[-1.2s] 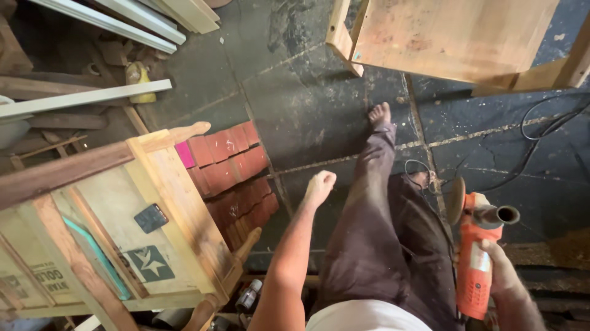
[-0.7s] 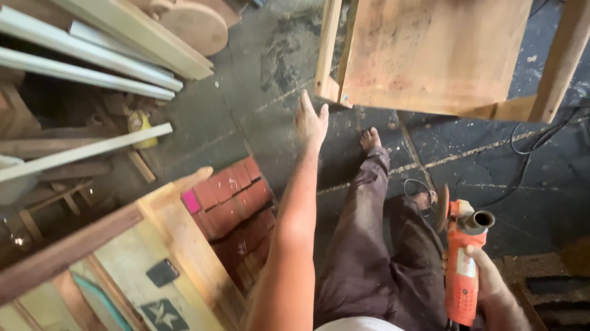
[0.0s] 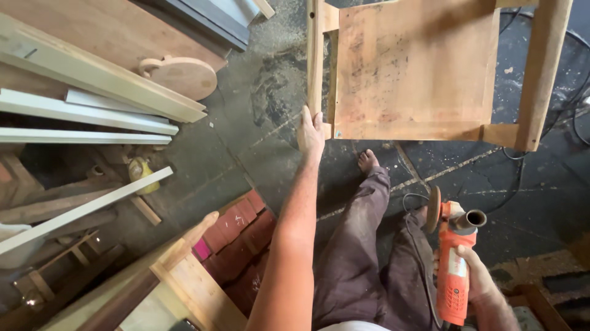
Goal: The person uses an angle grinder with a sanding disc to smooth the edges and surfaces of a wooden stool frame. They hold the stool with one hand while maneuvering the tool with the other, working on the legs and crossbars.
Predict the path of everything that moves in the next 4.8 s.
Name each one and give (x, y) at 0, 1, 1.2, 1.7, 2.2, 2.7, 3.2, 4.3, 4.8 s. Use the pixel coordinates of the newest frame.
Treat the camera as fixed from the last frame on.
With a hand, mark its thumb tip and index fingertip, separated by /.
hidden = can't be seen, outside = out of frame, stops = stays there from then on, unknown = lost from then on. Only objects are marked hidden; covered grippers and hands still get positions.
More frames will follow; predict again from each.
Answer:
orange angle grinder: (455, 256) (452, 239) (455, 239) (464, 237) (490, 232) (471, 224) (447, 232) (451, 200) (577, 95)
left hand: (320, 112)/(305, 104) (345, 136)/(332, 122) (347, 145)/(337, 134) (353, 170)/(347, 161) (382, 233)/(391, 226) (430, 256)/(431, 242) (416, 260)/(420, 249) (421, 232)/(425, 228) (501, 128)/(500, 120)
right hand: (461, 247)/(439, 249) (459, 230)/(439, 230) (463, 230)/(442, 229) (470, 230)/(448, 232) (478, 246)/(487, 227) (427, 255)/(428, 230) (437, 241)/(440, 217) (440, 224)/(448, 200) (502, 155)/(517, 133)

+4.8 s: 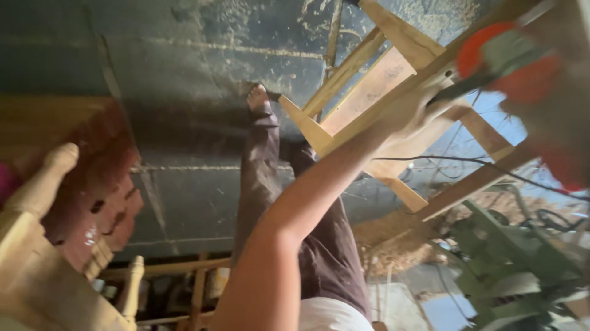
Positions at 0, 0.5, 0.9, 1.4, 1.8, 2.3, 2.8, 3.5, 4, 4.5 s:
orange angle grinder: (530, 83) (352, 171) (458, 27) (327, 159) (361, 77) (358, 68) (342, 72) (319, 118) outside (302, 119)
left hand: (447, 104)/(444, 97) (319, 194)/(316, 177) (386, 42)/(390, 9) (291, 178)/(286, 160) (312, 98)/(309, 74) (309, 88)/(307, 62) (297, 92)/(295, 68) (285, 133)/(284, 107) outside (283, 124)/(272, 99)
right hand: (436, 136)/(454, 116) (353, 185)/(369, 159) (432, 54)/(480, 27) (324, 169)/(343, 147) (353, 97)/(379, 76) (347, 88)/(377, 64) (329, 102)/(354, 80) (311, 130)/(320, 110) outside (285, 130)/(295, 108)

